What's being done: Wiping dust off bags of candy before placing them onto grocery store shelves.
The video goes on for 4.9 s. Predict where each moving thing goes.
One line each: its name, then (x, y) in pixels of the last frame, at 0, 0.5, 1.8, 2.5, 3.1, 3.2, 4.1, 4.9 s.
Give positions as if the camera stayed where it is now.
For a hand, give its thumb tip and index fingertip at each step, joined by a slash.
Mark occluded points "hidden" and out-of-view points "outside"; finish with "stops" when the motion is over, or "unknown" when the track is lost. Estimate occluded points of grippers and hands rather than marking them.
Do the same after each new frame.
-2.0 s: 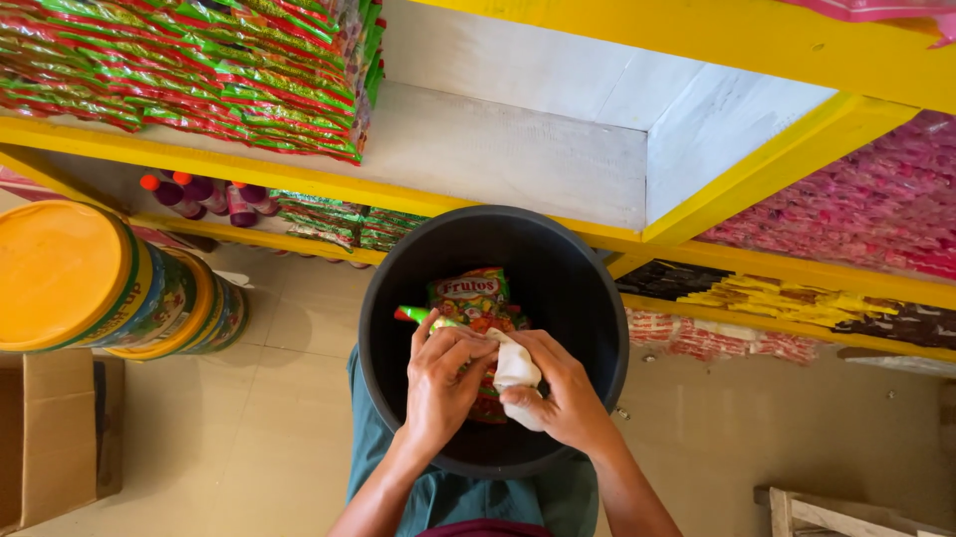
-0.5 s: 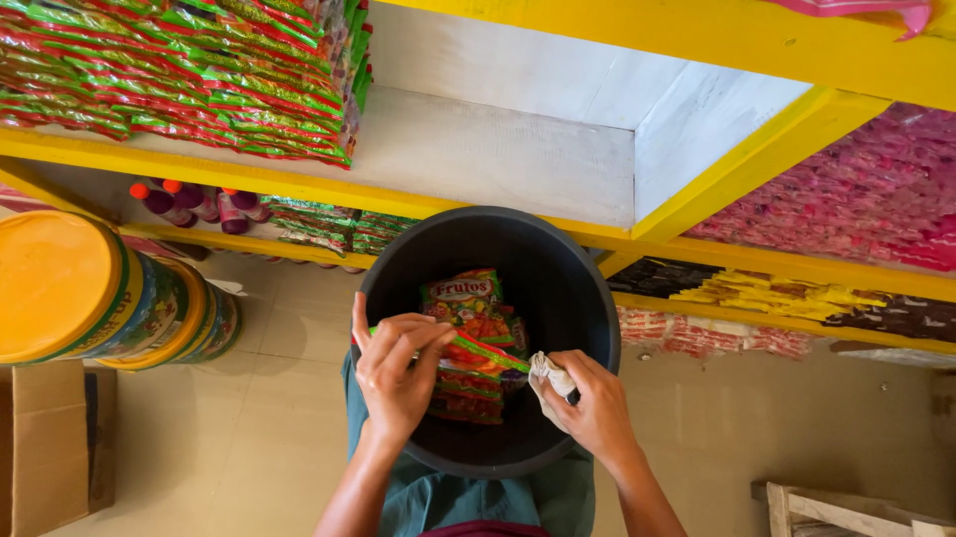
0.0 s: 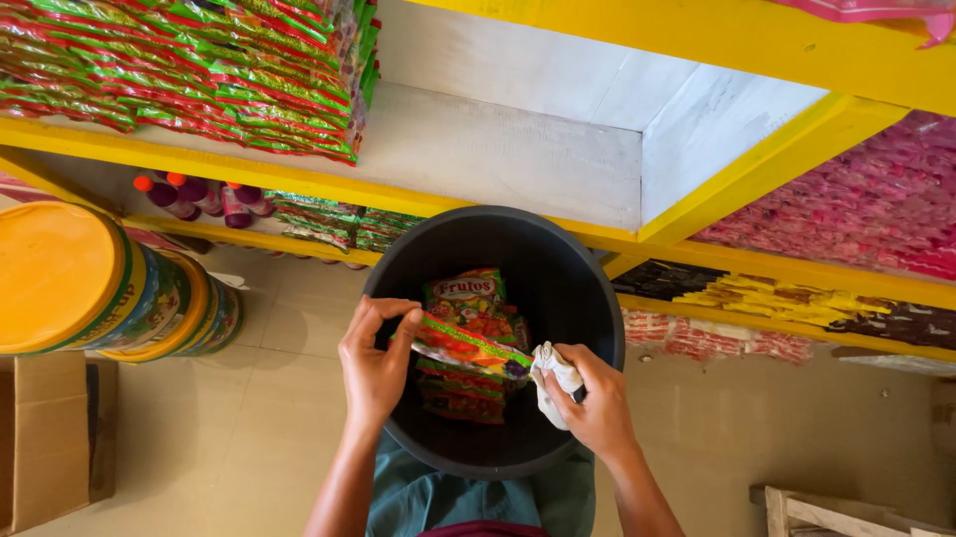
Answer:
green and red Frutos candy bag: (469, 348) (474, 343) (471, 379) (475, 370) (475, 374) (477, 379) (468, 374) (469, 374)
white wiping cloth: (554, 379) (535, 376) (510, 297) (497, 331) (481, 337) (494, 329) (490, 330) (454, 372)
left hand: (419, 317)/(414, 312) (431, 379)/(488, 389) (465, 418)/(481, 367) (466, 424)/(480, 378) (468, 424)/(486, 397) (477, 426)/(485, 371) (422, 372)/(460, 323) (415, 368)/(465, 346)
right hand: (546, 374)/(550, 354) (537, 381)/(532, 359) (506, 339)/(510, 301) (499, 337)/(505, 323) (475, 344)/(490, 327) (486, 339)/(503, 319) (482, 328)/(487, 307) (440, 393)/(445, 369)

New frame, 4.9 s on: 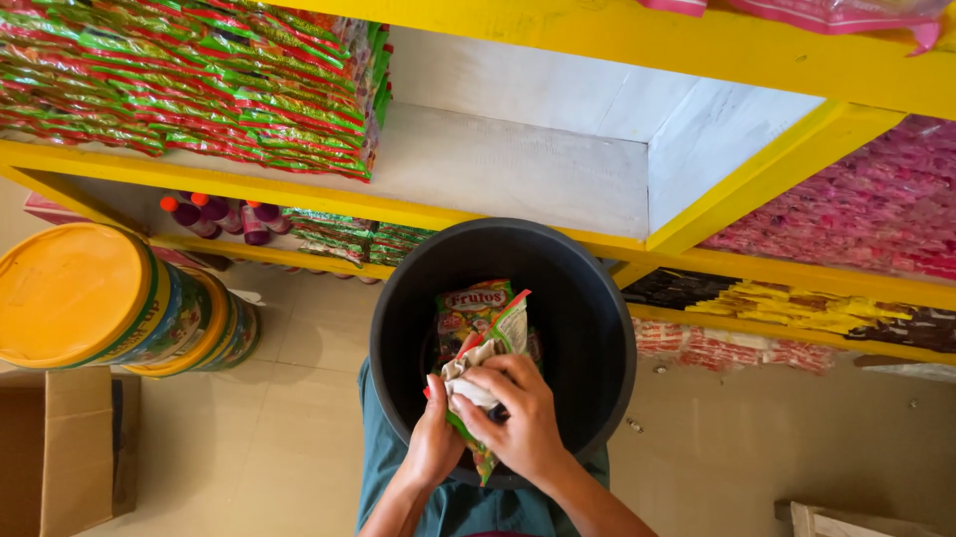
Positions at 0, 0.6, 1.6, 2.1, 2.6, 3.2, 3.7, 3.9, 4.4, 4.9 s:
green and red Frutos candy bag: (485, 383) (491, 394) (479, 395) (486, 388) (478, 395) (489, 401) (472, 387) (474, 390) (482, 410) (496, 368)
white wiping cloth: (472, 380) (521, 330) (482, 359) (485, 379) (487, 360) (491, 378) (504, 347) (485, 378) (524, 348) (559, 334)
left hand: (433, 377)/(481, 356) (435, 378)/(493, 364) (437, 367)/(465, 329) (449, 370)/(472, 326) (438, 364)/(465, 327) (455, 374)/(493, 349) (423, 365)/(457, 326) (422, 364)/(457, 328) (403, 372)/(458, 344) (482, 440)/(477, 385)
right hand: (458, 401)/(464, 376) (509, 338)/(519, 319) (476, 366)/(485, 341) (479, 389)/(485, 365) (482, 367)/(490, 338) (484, 393)/(492, 377) (497, 355)/(507, 336) (479, 378)/(489, 362) (511, 346)/(511, 319) (555, 315)/(544, 309)

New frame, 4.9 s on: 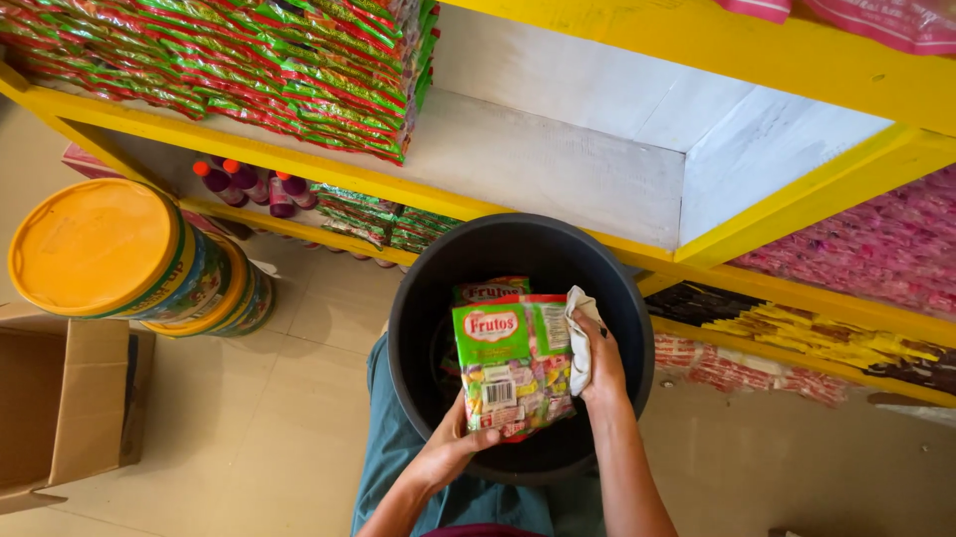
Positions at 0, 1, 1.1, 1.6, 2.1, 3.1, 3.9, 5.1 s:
green and red Frutos candy bag: (515, 365) (485, 369) (489, 374) (514, 372) (495, 382) (510, 389) (519, 383) (511, 383)
white wiping cloth: (581, 337) (564, 355) (576, 346) (475, 379) (510, 340) (540, 309) (517, 346) (509, 356)
left hand: (498, 436)/(495, 381) (429, 369)/(445, 328) (432, 368)/(451, 327) (446, 361)/(476, 333) (441, 362)/(474, 325) (449, 371)/(492, 336) (452, 358)/(495, 329) (449, 354)/(503, 355)
right hand: (579, 318)/(568, 310) (569, 338)/(575, 334) (599, 333)/(588, 327) (467, 411)/(471, 385) (507, 349)/(512, 327) (539, 312)/(551, 301) (511, 353)/(520, 334) (500, 374)/(514, 353)

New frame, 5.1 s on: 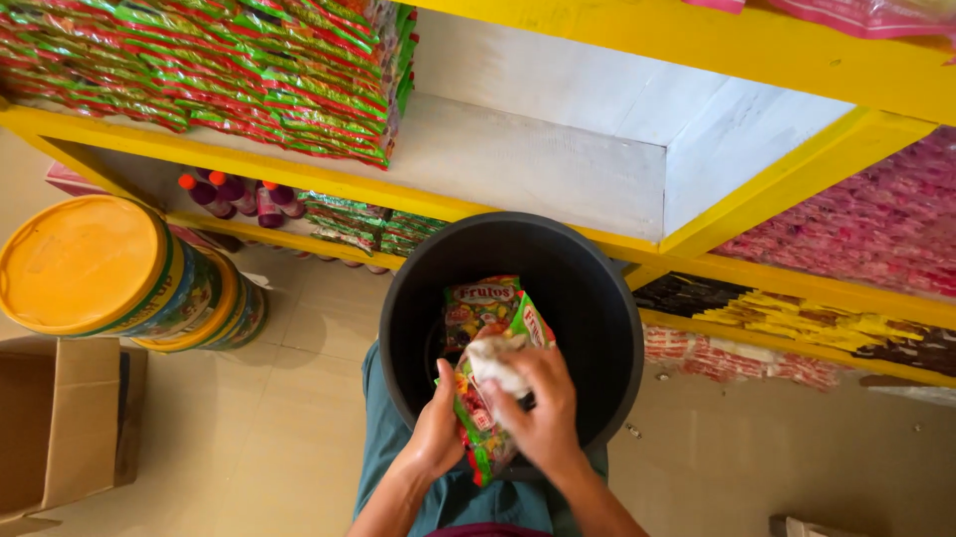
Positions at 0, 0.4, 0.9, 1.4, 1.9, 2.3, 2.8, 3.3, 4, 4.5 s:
green and red Frutos candy bag: (502, 391) (504, 413) (504, 405) (505, 406) (499, 417) (504, 383) (522, 367) (474, 390) (475, 390) (492, 388)
white wiping cloth: (497, 364) (542, 321) (543, 319) (554, 365) (480, 393) (568, 353) (602, 343) (509, 387) (533, 399) (565, 381)
left hand: (438, 364)/(493, 363) (445, 373)/(499, 348) (421, 370)/(485, 352) (450, 369)/(487, 337) (471, 400)/(492, 377) (466, 423)/(478, 369) (455, 368)/(466, 358) (494, 400)/(502, 376) (488, 386)/(493, 381) (477, 389)/(481, 386)
right hand: (489, 383)/(502, 360) (545, 325)/(556, 314) (540, 324)/(558, 309) (558, 359)/(554, 339) (484, 423)/(478, 365) (548, 360)/(567, 318) (592, 334)/(600, 319) (497, 410)/(518, 356) (532, 416)/(528, 379) (571, 392)/(564, 366)

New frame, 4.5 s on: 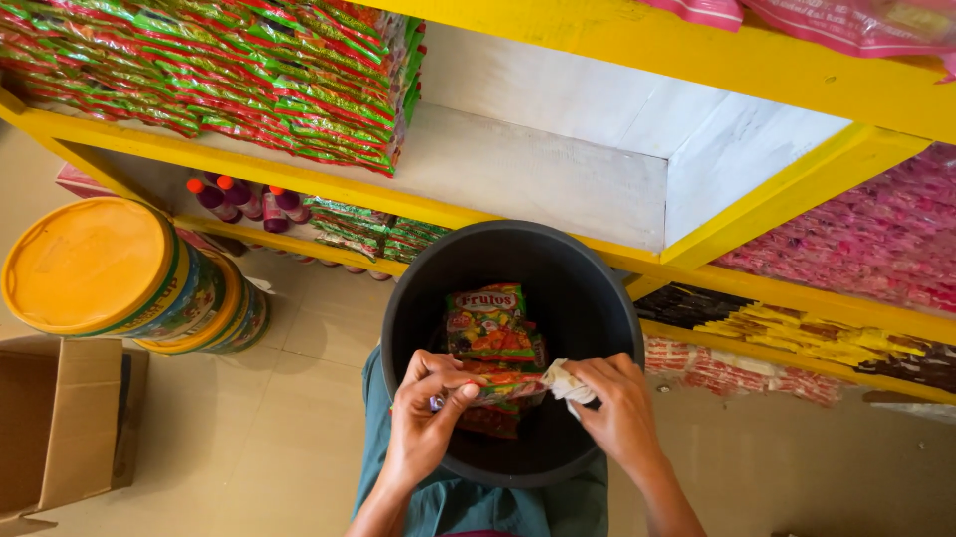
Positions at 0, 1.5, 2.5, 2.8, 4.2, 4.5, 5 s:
green and red Frutos candy bag: (493, 388) (502, 375) (515, 421) (518, 423) (472, 370) (474, 357) (476, 376)
white wiping cloth: (566, 383) (560, 378) (505, 393) (501, 375) (491, 355) (466, 387) (514, 347)
left hand: (478, 388)/(482, 385) (453, 407)/(463, 393) (508, 432)/(517, 431) (498, 409)/(525, 418) (448, 389)/(492, 370) (450, 387)/(483, 381) (454, 392)/(493, 373)
right hand: (571, 395)/(565, 367) (567, 390)/(556, 355) (524, 400)/(503, 373) (507, 387)/(489, 345) (496, 357)/(496, 335) (464, 404)/(473, 389) (520, 342)/(525, 332)

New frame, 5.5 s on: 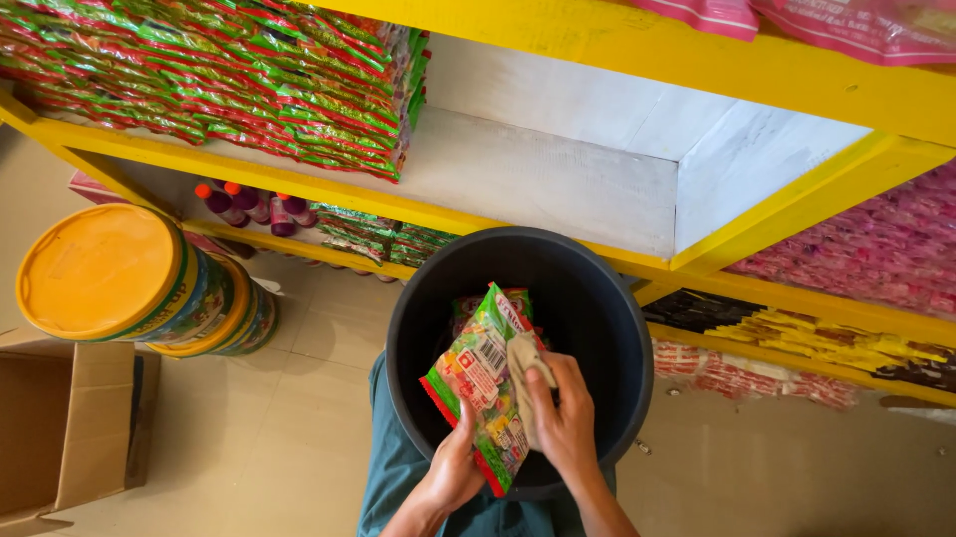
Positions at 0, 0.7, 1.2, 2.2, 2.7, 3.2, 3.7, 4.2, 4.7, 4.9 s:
green and red Frutos candy bag: (487, 386) (482, 374) (469, 362) (461, 354) (466, 364) (478, 368) (478, 367) (495, 383) (480, 373) (473, 374)
white wiping cloth: (529, 377) (495, 389) (475, 416) (472, 409) (496, 402) (476, 389) (477, 387) (473, 364) (501, 382) (531, 364)
left hand: (461, 401)/(506, 382) (455, 391)/(497, 375) (433, 387)/(482, 376) (420, 376)/(469, 354) (427, 377)/(475, 359) (445, 388)/(485, 368) (440, 382)/(486, 367) (467, 401)/(510, 394) (431, 373)/(475, 349) (426, 376)/(477, 355)
right hand: (533, 373)/(528, 360) (494, 390)/(507, 368) (469, 434)/(471, 402) (467, 421)/(468, 393) (492, 396)/(491, 379) (470, 402)/(479, 376) (469, 408)/(475, 375) (472, 379)/(473, 350) (501, 393)/(508, 372) (527, 367)/(539, 345)

